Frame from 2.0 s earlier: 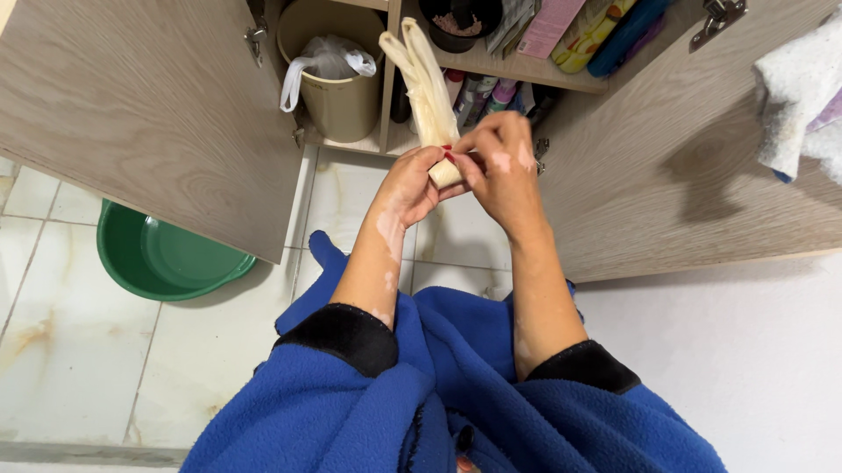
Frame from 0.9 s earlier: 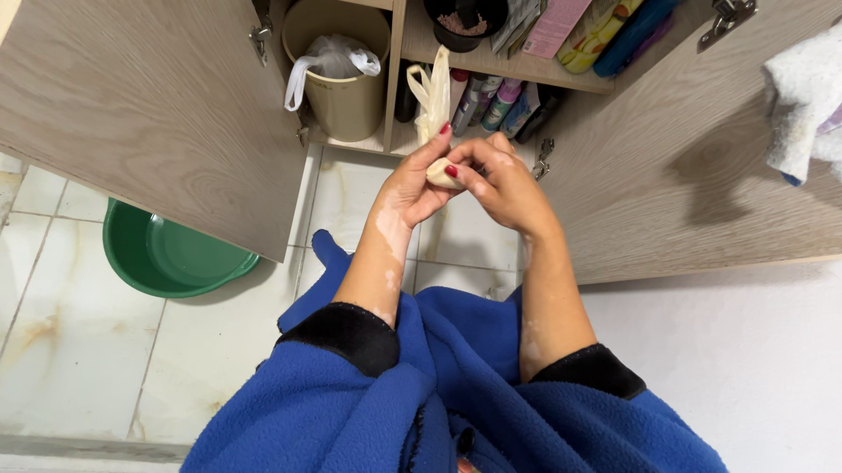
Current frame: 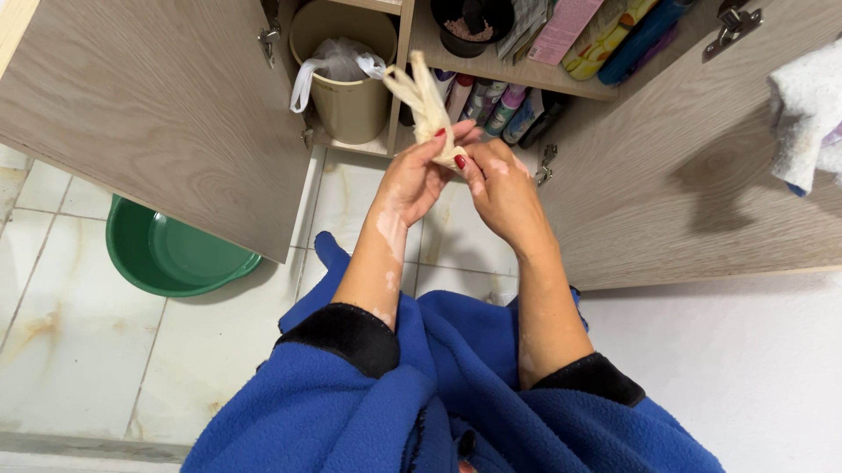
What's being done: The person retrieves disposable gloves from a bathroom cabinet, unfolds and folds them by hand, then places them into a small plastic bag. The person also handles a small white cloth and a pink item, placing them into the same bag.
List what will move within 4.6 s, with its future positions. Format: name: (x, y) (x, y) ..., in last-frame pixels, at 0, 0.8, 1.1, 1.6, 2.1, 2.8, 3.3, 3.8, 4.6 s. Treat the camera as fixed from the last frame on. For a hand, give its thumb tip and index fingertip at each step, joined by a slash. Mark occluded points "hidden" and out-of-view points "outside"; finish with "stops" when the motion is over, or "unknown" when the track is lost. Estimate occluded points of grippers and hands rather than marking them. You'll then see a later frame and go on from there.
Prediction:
beige plastic bag: (432, 121) (438, 133) (424, 132) (423, 129) (435, 120) (452, 142) (464, 153) (469, 137) (471, 136)
left hand: (440, 133)/(467, 123) (445, 147)/(468, 134) (433, 130)/(455, 124) (432, 127)/(455, 118) (452, 145)/(469, 125) (439, 135)/(465, 145) (442, 139)/(484, 150) (451, 151)/(457, 129) (451, 149)/(448, 136)
right hand: (460, 160)/(457, 151) (451, 178)/(444, 162) (452, 179)/(439, 169) (449, 172)/(444, 162) (452, 157)/(462, 145) (457, 182)/(453, 173) (454, 165)/(465, 119) (475, 146)/(476, 130) (477, 151)/(477, 139)

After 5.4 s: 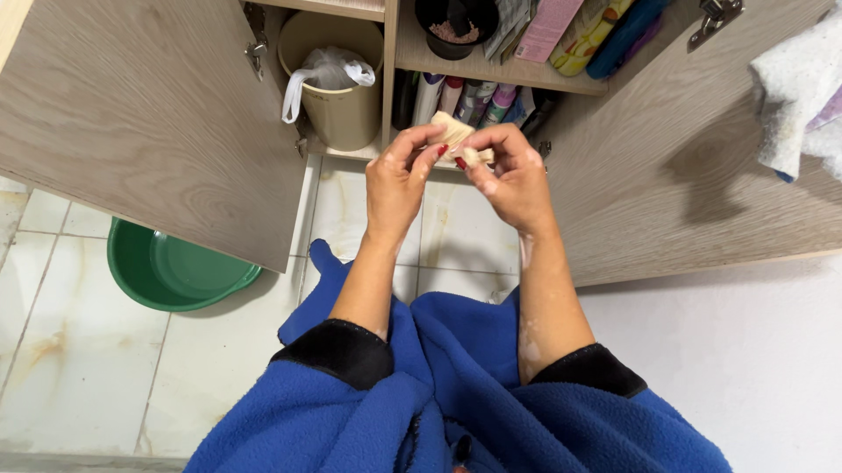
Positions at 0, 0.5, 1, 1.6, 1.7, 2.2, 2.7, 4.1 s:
beige plastic bag: (455, 137) (458, 138) (458, 137) (457, 139) (457, 138) (444, 139) (434, 135) (433, 131)
left hand: (438, 149)/(435, 128) (444, 151)/(438, 128) (441, 148)/(438, 133) (439, 142)/(433, 141) (438, 145)/(434, 141) (428, 137)/(424, 134) (412, 129)/(411, 127) (421, 137)/(420, 133)
right hand: (464, 165)/(469, 145) (485, 169)/(476, 150) (477, 159)/(472, 154) (459, 155)/(461, 144) (456, 153)/(466, 137) (458, 160)/(452, 137) (448, 174)/(450, 153) (449, 153)/(441, 135)

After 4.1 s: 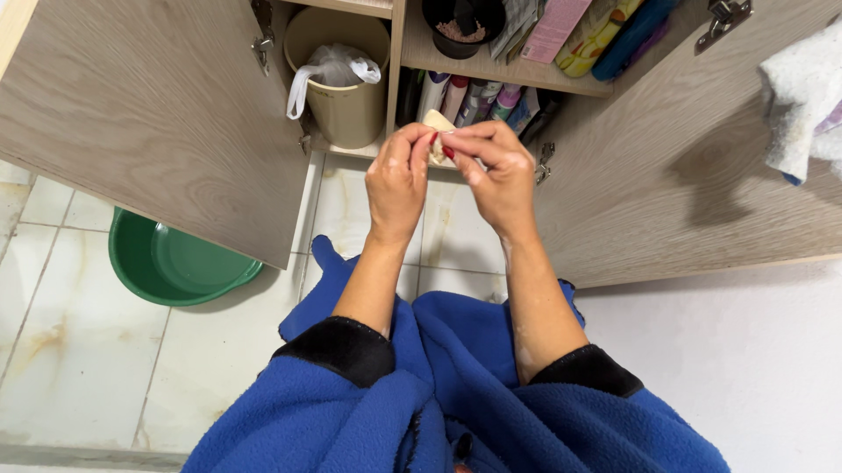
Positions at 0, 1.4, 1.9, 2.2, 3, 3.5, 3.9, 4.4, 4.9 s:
beige plastic bag: (438, 131) (465, 135) (463, 137) (464, 132) (431, 133) outside hidden hidden hidden
left hand: (426, 137)/(424, 133) (456, 158)/(455, 147) (454, 159)/(454, 151) (457, 162)/(457, 151) (426, 147)/(427, 137) (388, 124)/(364, 103) (392, 127)/(373, 102) (386, 165)/(369, 146) (398, 190)/(393, 170)
right hand: (453, 154)/(446, 135) (474, 147)/(468, 141) (469, 144)/(470, 118) (470, 132)/(471, 125) (447, 144)/(447, 127) outside outside (477, 188)/(474, 179) (535, 399)/(538, 388)

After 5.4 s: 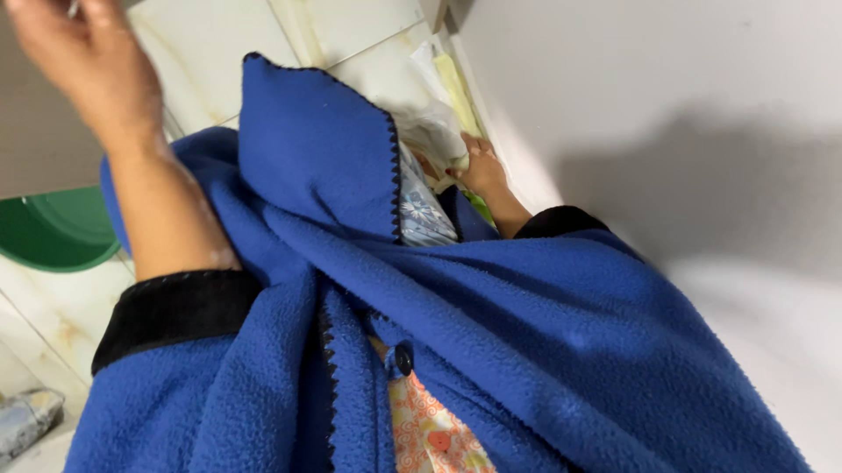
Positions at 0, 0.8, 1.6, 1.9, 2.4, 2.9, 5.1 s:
pale yellow plastic bag: (459, 108) (395, 79) outside outside outside (78, 156) outside
left hand: outside outside outside outside outside (69, 215)/(23, 206) unknown
right hand: (453, 171)/(464, 137) outside (237, 38)/outside outside (79, 136)/outside (152, 148)/(141, 202) outside

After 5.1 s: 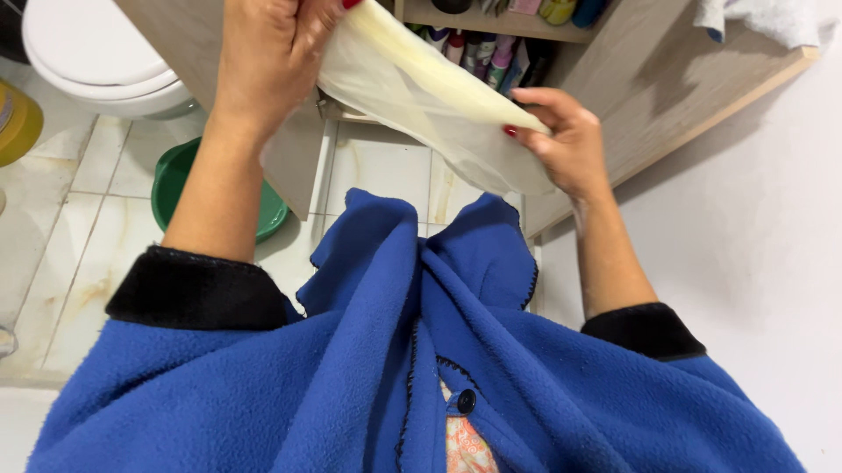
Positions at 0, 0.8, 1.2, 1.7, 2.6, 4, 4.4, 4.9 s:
pale yellow plastic bag: (428, 102) (447, 153) (449, 143) (446, 140) (447, 141) (415, 99) (416, 98) (424, 93)
right hand: (515, 136)/(510, 100) (571, 177)/(547, 153) (582, 187)/(554, 157) (555, 173)/(556, 154) (572, 182)/(548, 181) (453, 200)/(447, 189) (469, 182)/(480, 163) (466, 199)/(456, 182)

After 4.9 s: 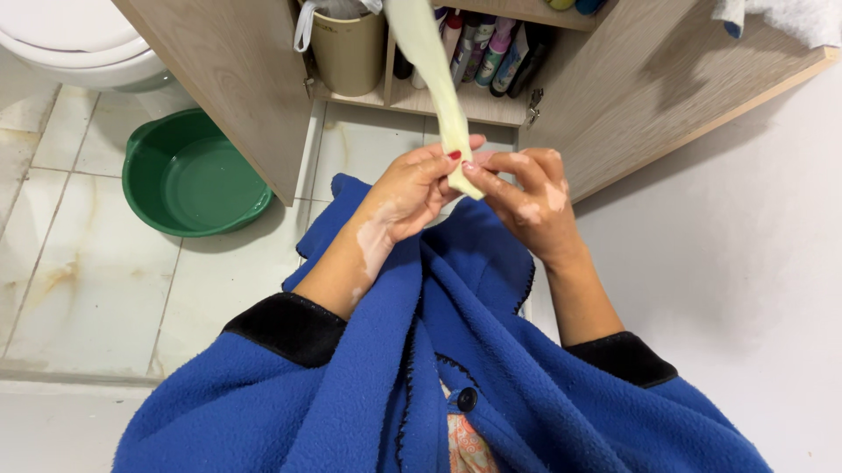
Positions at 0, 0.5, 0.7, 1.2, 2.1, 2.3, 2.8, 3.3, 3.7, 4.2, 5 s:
pale yellow plastic bag: (435, 76) (456, 86) (454, 88) (436, 79) (448, 88) (439, 87) (452, 84) (433, 82) (453, 85) (467, 90) (488, 105)
left hand: (452, 150)/(480, 140) (458, 148)/(478, 140) (455, 147)/(475, 136) (449, 140)/(473, 129) (456, 144)/(480, 141) (456, 140)/(479, 136) (462, 132)/(481, 134) (447, 126)/(476, 124) (459, 143)/(484, 148) (461, 153)/(482, 159) (450, 160)/(472, 164)
right hand: (473, 189)/(465, 171) (473, 186)/(470, 178) (471, 178)/(489, 149) (450, 190)/(465, 159) (455, 192)/(459, 168) (454, 183)/(457, 169) (464, 190)/(464, 166) (454, 197)/(464, 165) (480, 166)/(502, 152) (486, 188)/(476, 168) (481, 183)/(482, 158)

